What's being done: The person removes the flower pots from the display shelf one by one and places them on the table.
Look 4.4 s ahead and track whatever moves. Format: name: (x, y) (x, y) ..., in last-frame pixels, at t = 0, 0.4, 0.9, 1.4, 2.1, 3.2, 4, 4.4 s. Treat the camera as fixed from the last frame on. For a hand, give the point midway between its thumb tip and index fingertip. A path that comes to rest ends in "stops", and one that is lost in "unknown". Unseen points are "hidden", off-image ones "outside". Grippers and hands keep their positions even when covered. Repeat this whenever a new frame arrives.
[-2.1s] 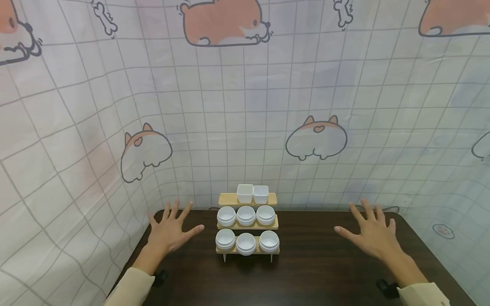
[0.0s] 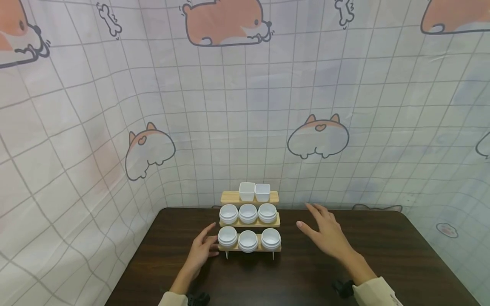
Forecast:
small white square flower pot: (263, 192) (263, 192) (263, 192) (263, 192) (263, 192) (263, 192) (271, 191) (282, 193)
right hand: (299, 210) (290, 201) (280, 191) (272, 185) (266, 184) (264, 187) (271, 186) (282, 190)

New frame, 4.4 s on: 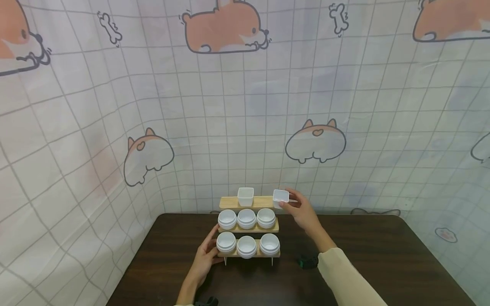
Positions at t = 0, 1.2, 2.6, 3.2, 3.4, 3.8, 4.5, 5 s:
small white square flower pot: (281, 198) (300, 216) (304, 229) (303, 228) stops
right hand: (281, 194) (299, 211) (303, 224) (304, 223) stops

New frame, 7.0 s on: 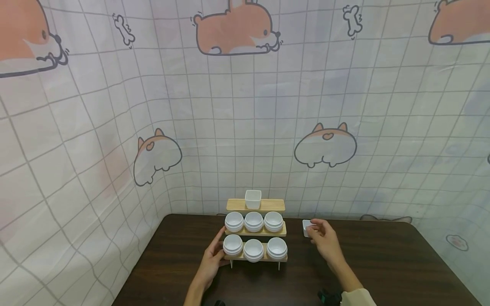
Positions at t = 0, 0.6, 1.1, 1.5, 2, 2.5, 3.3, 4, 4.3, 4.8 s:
right hand: (306, 221) (288, 213) (278, 205) (270, 199) (264, 195) (261, 193) stops

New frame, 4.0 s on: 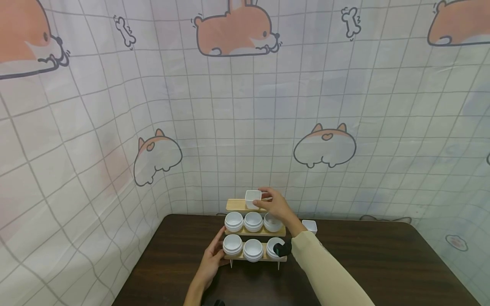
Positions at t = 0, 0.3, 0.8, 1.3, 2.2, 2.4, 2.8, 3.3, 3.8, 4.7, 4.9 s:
white square flower pot: (253, 199) (254, 199) (257, 198) (261, 197) (275, 199) (281, 199) (297, 203) (312, 211) (323, 216) (327, 220) (328, 223)
right hand: (255, 193) (256, 193) (258, 192) (263, 192) (276, 193) (281, 193) (298, 197) (312, 204) (322, 209) (327, 214) (327, 216)

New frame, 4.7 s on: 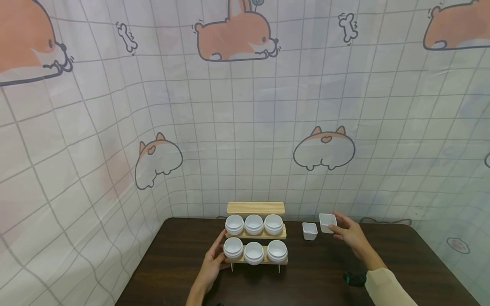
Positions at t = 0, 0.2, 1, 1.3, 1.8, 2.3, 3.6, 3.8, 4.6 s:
right hand: (327, 216) (327, 219) (327, 225) (327, 225) (327, 226) (327, 226) (332, 228) (335, 229) (322, 227)

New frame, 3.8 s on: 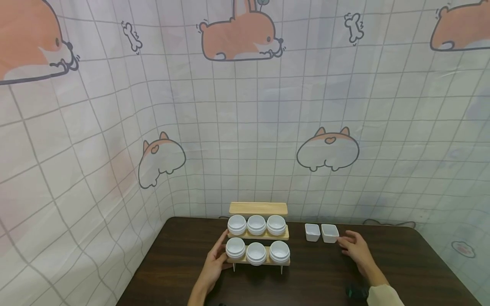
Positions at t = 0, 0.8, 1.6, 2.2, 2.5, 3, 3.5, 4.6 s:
right hand: (338, 231) (325, 229) (297, 222) (287, 218) (283, 218) (279, 220) (276, 220) (275, 221)

